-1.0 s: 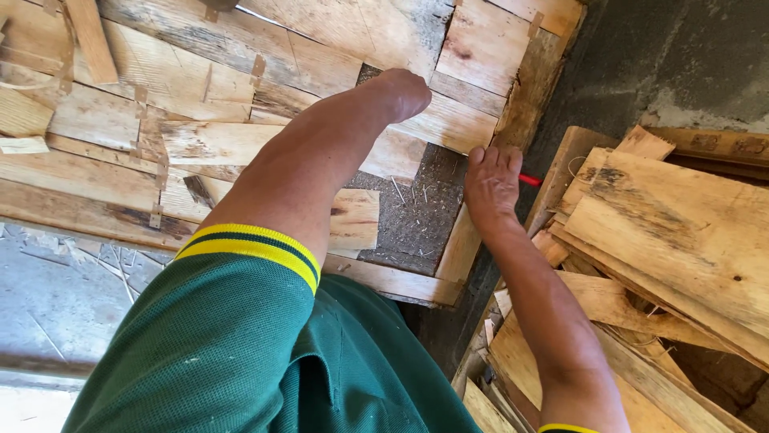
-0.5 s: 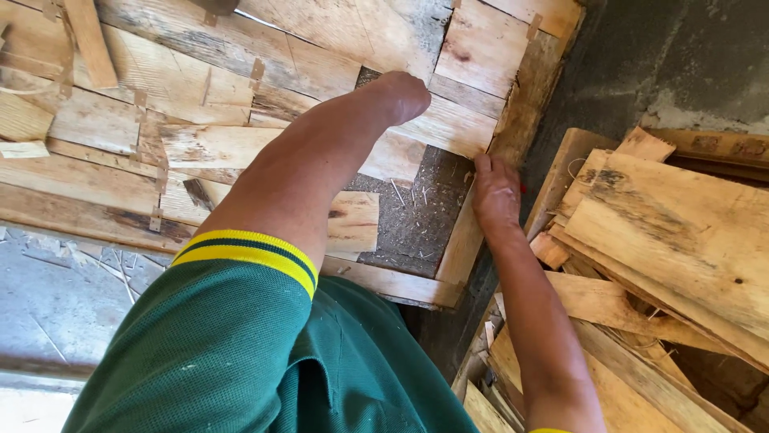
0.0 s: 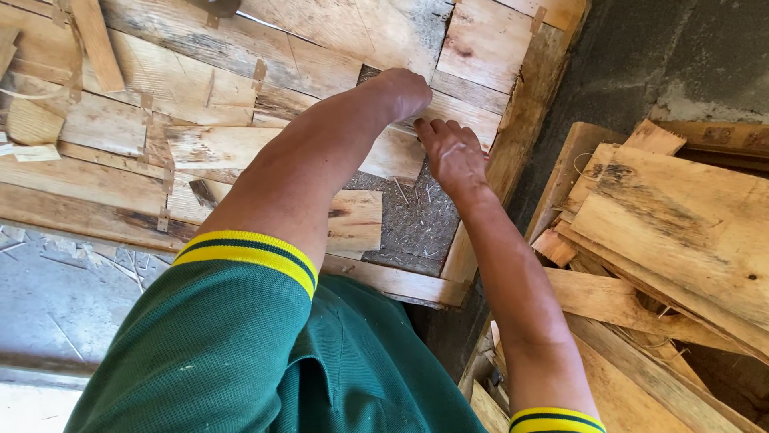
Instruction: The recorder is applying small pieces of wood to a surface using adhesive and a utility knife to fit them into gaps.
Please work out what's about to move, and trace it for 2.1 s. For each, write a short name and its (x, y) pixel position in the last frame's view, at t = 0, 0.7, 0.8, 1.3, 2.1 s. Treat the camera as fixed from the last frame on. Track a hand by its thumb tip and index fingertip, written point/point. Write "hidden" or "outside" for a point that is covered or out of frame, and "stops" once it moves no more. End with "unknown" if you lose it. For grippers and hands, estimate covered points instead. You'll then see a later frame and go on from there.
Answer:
red utility knife: (484, 154) (482, 147) (481, 148) (502, 150) (548, 165)
right hand: (439, 143)/(422, 125) (436, 138)/(417, 119) (434, 138)/(416, 119) (459, 149)/(437, 132) (492, 162)/(481, 153)

